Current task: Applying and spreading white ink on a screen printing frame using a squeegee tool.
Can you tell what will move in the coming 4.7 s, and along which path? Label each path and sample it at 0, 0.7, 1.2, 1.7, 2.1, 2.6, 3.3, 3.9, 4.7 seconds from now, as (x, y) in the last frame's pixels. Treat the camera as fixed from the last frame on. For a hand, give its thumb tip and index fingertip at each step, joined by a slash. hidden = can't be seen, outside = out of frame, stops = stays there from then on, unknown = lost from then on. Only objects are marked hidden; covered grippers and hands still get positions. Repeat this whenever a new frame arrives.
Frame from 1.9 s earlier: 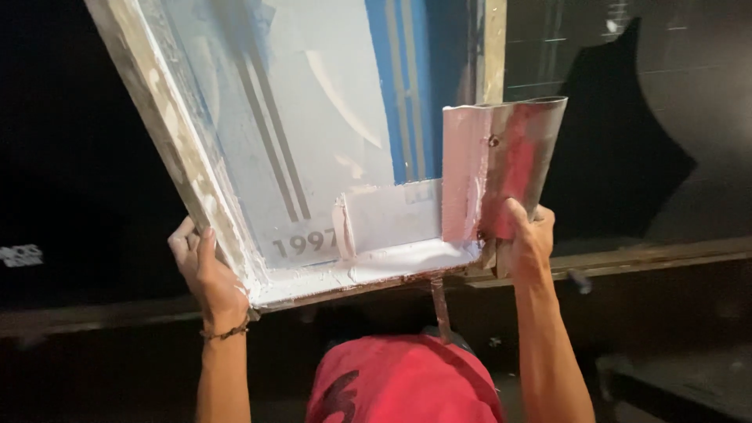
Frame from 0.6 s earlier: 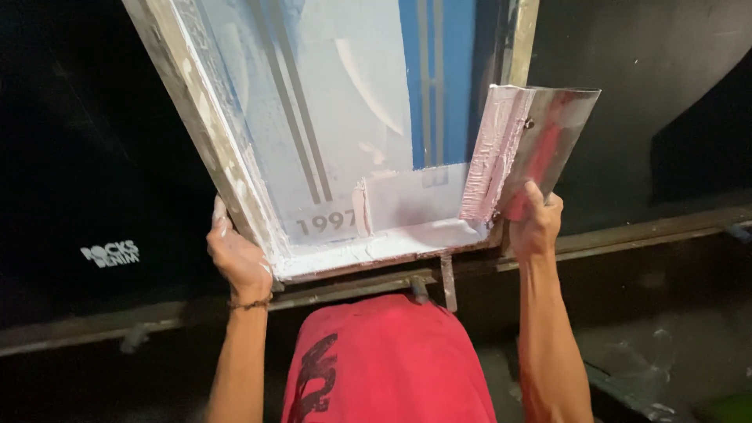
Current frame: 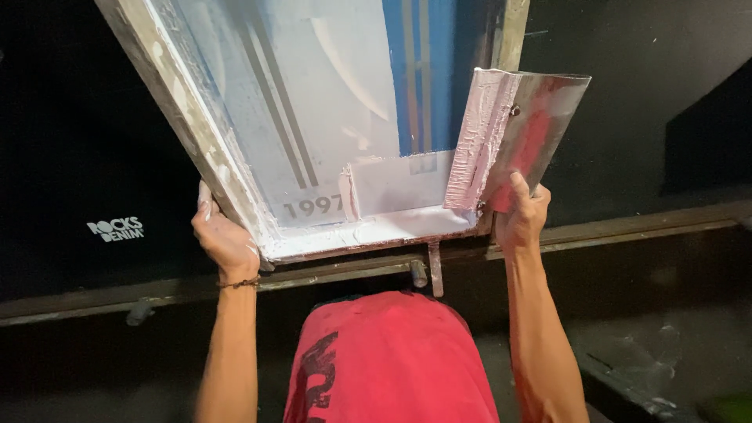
wooden screen printing frame: (335, 115) (344, 103) (341, 104) (334, 103) stops
metal squeegee with red blade: (512, 141) (498, 150) (506, 147) (485, 154) (393, 200) (383, 217) (395, 219) (410, 213) (404, 196)
left hand: (206, 197)/(203, 165) (215, 188)/(209, 163) (214, 190)/(208, 162) (227, 189)/(184, 172) (356, 207)/(345, 169) (341, 222)/(338, 206) (352, 223)/(345, 211) (364, 251)/(367, 231) (355, 232)/(356, 213)
right hand: (515, 171)/(509, 185) (507, 177)/(509, 197) (510, 171)/(511, 194) (490, 197)/(498, 177) (430, 198)/(445, 197) (424, 212)/(434, 206) (438, 211)/(452, 206) (444, 205)/(447, 212) (444, 180)/(447, 197)

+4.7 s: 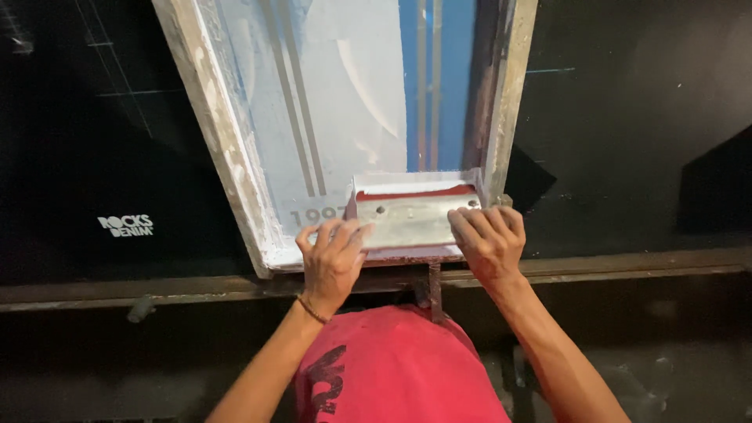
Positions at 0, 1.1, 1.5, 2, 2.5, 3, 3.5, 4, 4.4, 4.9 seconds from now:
wooden screen printing frame: (358, 122) (358, 122) (358, 122) (358, 122) (358, 122) (343, 103) (334, 99) (334, 104) (340, 116) (339, 118)
metal squeegee with red blade: (417, 217) (419, 246) (416, 259) (412, 277) (451, 219) (499, 184) (497, 177) (489, 172) (505, 169) (511, 169)
left hand: (367, 248)/(369, 230) (371, 269)/(374, 257) (369, 278)/(374, 269) (362, 299)/(370, 281) (313, 235)/(288, 215) (244, 201)/(220, 191) (243, 198)/(227, 192) (244, 195)/(232, 192) (244, 194)/(232, 191) (232, 210)/(231, 179)
right hand: (458, 205)/(460, 221) (457, 238)/(458, 248) (454, 253)/(454, 261) (451, 279)/(447, 270) (488, 231)/(490, 234) (492, 211)/(503, 218) (500, 202)/(508, 214) (493, 196)/(502, 212) (501, 194)/(508, 214) (512, 204)/(515, 192)

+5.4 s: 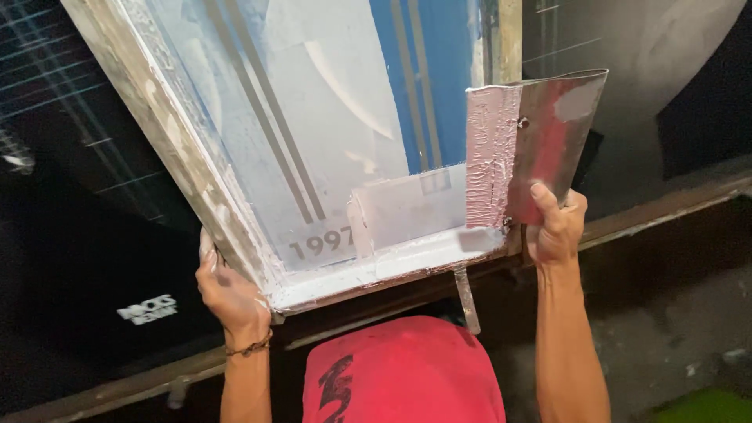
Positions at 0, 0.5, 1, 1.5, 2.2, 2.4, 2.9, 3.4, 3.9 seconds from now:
wooden screen printing frame: (323, 135) (326, 138) (333, 140) (335, 143) (339, 143) (341, 146) (337, 145) stops
metal squeegee with red blade: (529, 150) (530, 147) (530, 150) (530, 156) (528, 155) (524, 158) (529, 156) (492, 172) (430, 244)
left hand: (212, 247)/(204, 214) (205, 253)/(203, 219) (203, 252)/(202, 218) (204, 254)/(203, 220) (210, 251)/(203, 217) (221, 248)/(209, 216) (212, 255)/(203, 219) (246, 242)/(193, 227) (387, 250)/(381, 234)
right hand: (532, 181)/(535, 197) (536, 179)/(536, 185) (536, 183)/(537, 192) (534, 187)/(536, 201) (538, 187)/(534, 197) (534, 186)/(533, 197) (538, 186)/(536, 198) (502, 209)/(521, 189) (461, 228)/(481, 215)

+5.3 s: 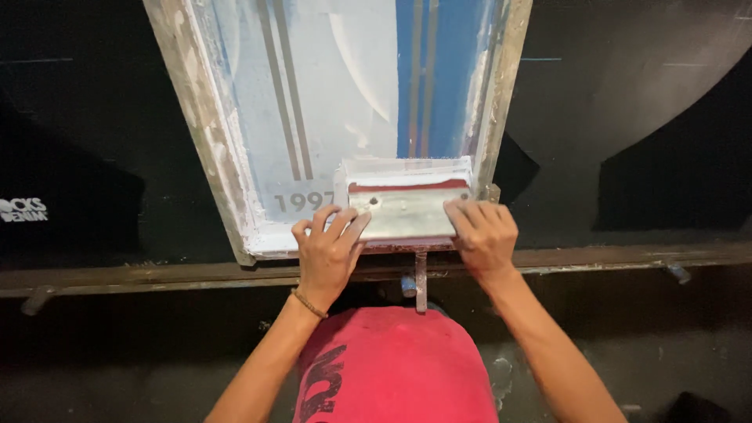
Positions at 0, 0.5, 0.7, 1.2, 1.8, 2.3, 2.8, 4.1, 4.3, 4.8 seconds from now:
wooden screen printing frame: (345, 113) (345, 113) (345, 113) (345, 113) (345, 113) (345, 113) (345, 113) (338, 90) stops
metal squeegee with red blade: (409, 210) (408, 222) (414, 195) (406, 242) (405, 221) (404, 250) (402, 262) (502, 167) (499, 165) (501, 160)
left hand: (364, 238)/(368, 214) (362, 240)/(369, 224) (372, 211)/(372, 197) (364, 266)/(368, 246) (361, 242)/(365, 224) (361, 268)/(367, 254) (357, 281)/(363, 265) (222, 195)/(209, 177) (217, 192)/(209, 175) (211, 187)/(210, 167)
right hand: (449, 216)/(450, 210) (447, 225)/(453, 221) (456, 192)/(454, 194) (445, 241)/(441, 239) (445, 219)/(444, 219) (440, 250)/(437, 246) (442, 266)/(439, 256) (493, 192)/(500, 190) (494, 192)/(500, 192) (501, 186)/(501, 193)

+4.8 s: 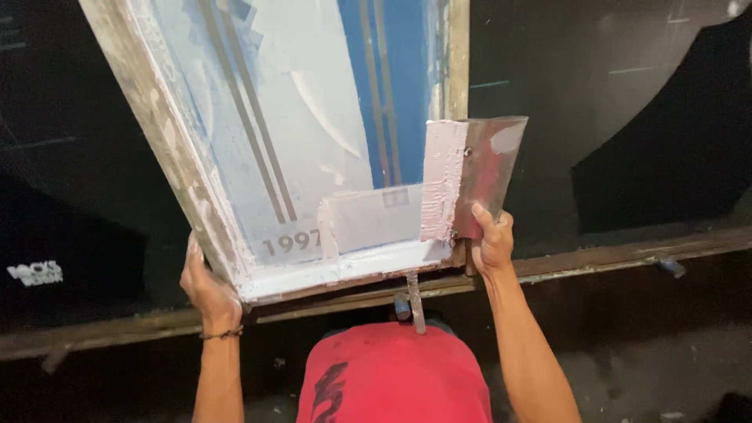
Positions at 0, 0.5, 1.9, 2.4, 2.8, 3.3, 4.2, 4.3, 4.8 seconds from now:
wooden screen printing frame: (303, 136) (304, 134) (329, 169) (318, 169) (324, 169) (323, 171) (317, 167) stops
metal squeegee with red blade: (470, 179) (463, 179) (472, 182) (461, 187) (459, 187) (462, 188) (395, 261) (394, 260) (391, 251)
left hand: (198, 239)/(197, 220) (190, 253)/(205, 221) (200, 245)/(199, 214) (195, 246)/(197, 218) (203, 246)/(204, 218) (204, 246)/(200, 218) (361, 263)/(356, 247) stops
right hand: (473, 202)/(475, 209) (481, 211)/(475, 210) (473, 204)/(479, 218) (461, 211)/(480, 238) (466, 211)/(482, 243) (467, 210)/(489, 245) (418, 255)/(433, 244) (421, 257)/(438, 244) (422, 261)/(440, 252)

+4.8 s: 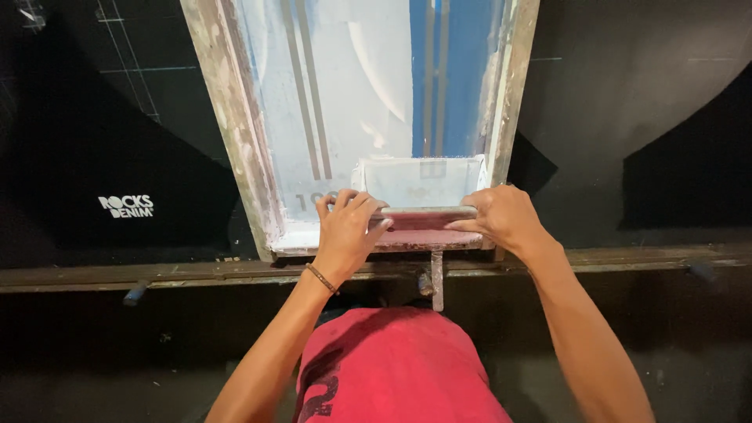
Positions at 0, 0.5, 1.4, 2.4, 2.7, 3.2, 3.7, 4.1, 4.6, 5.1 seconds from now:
wooden screen printing frame: (368, 115) (368, 115) (368, 115) (368, 115) (368, 115) (368, 115) (368, 115) (368, 115) (320, 56) (333, 57)
metal squeegee with red blade: (423, 219) (422, 195) (424, 208) (421, 218) (420, 245) (420, 256) (421, 244) (496, 172) (507, 153) (495, 148)
left hand: (387, 225)/(384, 210) (391, 204)/(386, 191) (388, 226)/(386, 213) (382, 233)/(384, 227) (383, 260)/(386, 252) (386, 273)/(387, 264) (378, 259)/(371, 234) (249, 191)/(219, 172) (230, 184)/(217, 165) (220, 195)/(226, 164)
right hand: (455, 233)/(474, 226) (481, 198)/(476, 195) (479, 219)/(466, 211) (484, 224)/(460, 213) (469, 253)/(453, 241) (471, 269)/(454, 255) (489, 259)/(469, 236) (496, 195)/(520, 178) (502, 180)/(502, 190) (508, 182)/(503, 175)

